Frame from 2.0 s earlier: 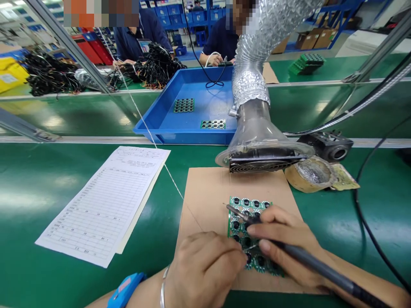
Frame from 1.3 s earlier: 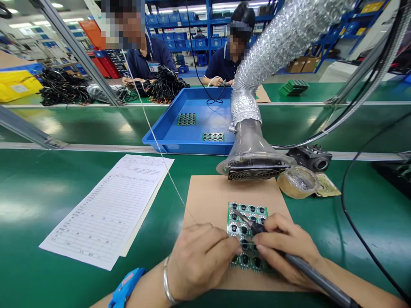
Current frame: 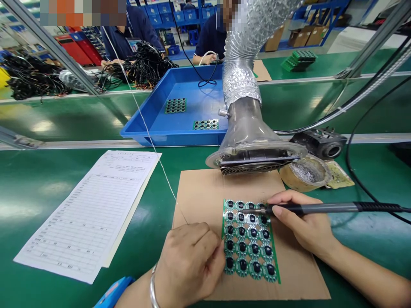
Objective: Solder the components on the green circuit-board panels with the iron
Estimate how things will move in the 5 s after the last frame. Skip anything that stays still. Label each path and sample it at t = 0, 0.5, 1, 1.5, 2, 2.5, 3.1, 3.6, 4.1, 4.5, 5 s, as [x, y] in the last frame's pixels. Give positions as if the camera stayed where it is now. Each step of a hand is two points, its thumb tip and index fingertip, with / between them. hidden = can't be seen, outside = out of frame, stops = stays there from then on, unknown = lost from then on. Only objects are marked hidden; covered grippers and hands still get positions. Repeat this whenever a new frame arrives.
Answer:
soldering iron: [315, 208] [315, 208] [316, 208] [317, 208] [329, 207] [324, 209] [326, 209] [325, 208] [327, 209] stops
solder wire: [170, 186] [170, 185] [172, 183] [174, 183] [177, 180] stops
left hand: [219, 241]/[216, 253] [221, 240]/[219, 252] [222, 237]/[220, 249] [225, 237]/[223, 248] [231, 236]/[229, 245] [234, 238]/[233, 244] [236, 235]/[234, 239] [237, 234]/[239, 232] [240, 234]/[242, 230] stops
right hand: [273, 205]/[270, 205] [277, 205]/[275, 206] [278, 205]/[275, 206] [279, 206]/[276, 206] [289, 203]/[287, 202] [287, 205]/[284, 205] [289, 205]/[286, 205] stops

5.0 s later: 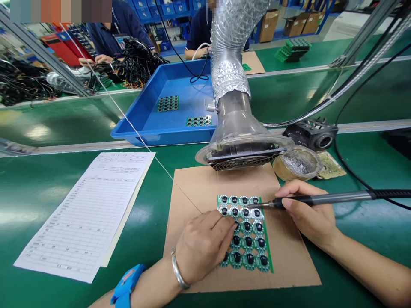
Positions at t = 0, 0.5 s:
solder wire: [171, 176] [155, 159]
left hand: [233, 228]/[235, 224] [225, 243]/[229, 241]
right hand: [282, 199]/[279, 198] [291, 194]/[288, 192]

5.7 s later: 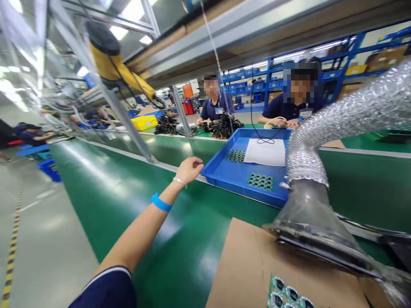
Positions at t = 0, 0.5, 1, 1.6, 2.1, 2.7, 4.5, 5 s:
solder wire: [229, 120] [229, 120] [229, 120] [244, 199] [232, 211] [235, 223] [237, 206] [232, 207]
left hand: [204, 167]/[202, 162] [213, 203]/[212, 196] [202, 181]/[201, 173] [278, 304]/[279, 300] outside outside outside outside

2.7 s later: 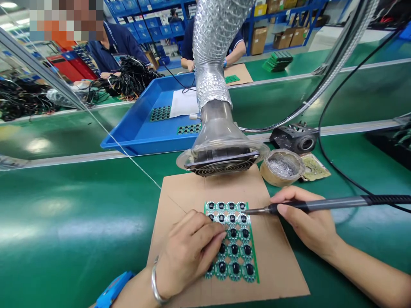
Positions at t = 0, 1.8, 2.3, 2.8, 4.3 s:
soldering iron: [318, 204] hidden [323, 204] [319, 204] [278, 219]
solder wire: [154, 182] [130, 168] [125, 171] [146, 175] [75, 200]
left hand: [220, 234]/[227, 227] [223, 246]/[223, 237] [220, 240]/[225, 237] [222, 237]/[227, 236] [181, 256]/[186, 258]

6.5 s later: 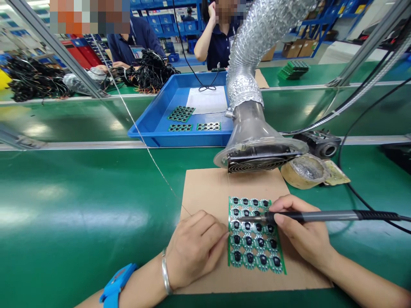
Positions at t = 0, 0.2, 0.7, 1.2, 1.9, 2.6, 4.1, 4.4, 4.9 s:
soldering iron: [311, 216] [315, 226] [272, 272] [339, 225] [314, 220] [316, 221] [313, 222] [318, 221] [324, 219]
solder wire: [163, 176] [154, 178] [164, 191] [176, 188] [163, 184] [163, 185] [160, 181] [161, 181] [165, 181]
left hand: [222, 234]/[224, 233] [223, 248]/[227, 246] [235, 282]/[241, 284] [243, 304]/outside [211, 248]/[210, 260] [213, 251]/[212, 261] [215, 248]/[214, 258] [214, 249]/[213, 259] [223, 248]/[220, 259]
right hand: [273, 211]/[271, 212] [282, 222]/[276, 219] [254, 267]/[242, 265] [294, 212]/[288, 202] [274, 214]/[272, 215] [278, 214]/[276, 215] [274, 217]/[270, 217] [280, 215]/[277, 216] [284, 213]/[282, 215]

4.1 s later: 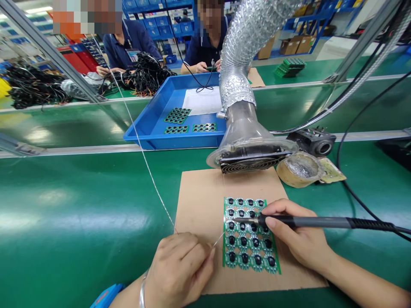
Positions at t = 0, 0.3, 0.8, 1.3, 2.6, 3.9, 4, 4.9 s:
soldering iron: [307, 222] [312, 221] [317, 218] [314, 219] [315, 218] [331, 218] [336, 217] [331, 219]
solder wire: [154, 184] [155, 184] [159, 184] [161, 183] [163, 183] [164, 183] [164, 183] [161, 185]
left hand: [209, 250]/[208, 261] [208, 251]/[207, 261] [217, 250]/[214, 261] [218, 247]/[215, 258] [220, 247]/[216, 256] [223, 246]/[220, 255] [226, 254]/[227, 256] [232, 256]/[232, 261]
right hand: [268, 218]/[265, 218] [274, 215]/[271, 216] [279, 213]/[276, 216] [276, 214]/[274, 217] [279, 214]/[277, 216] [290, 212]/[286, 211] [294, 209]/[290, 207] [290, 215]/[288, 216]

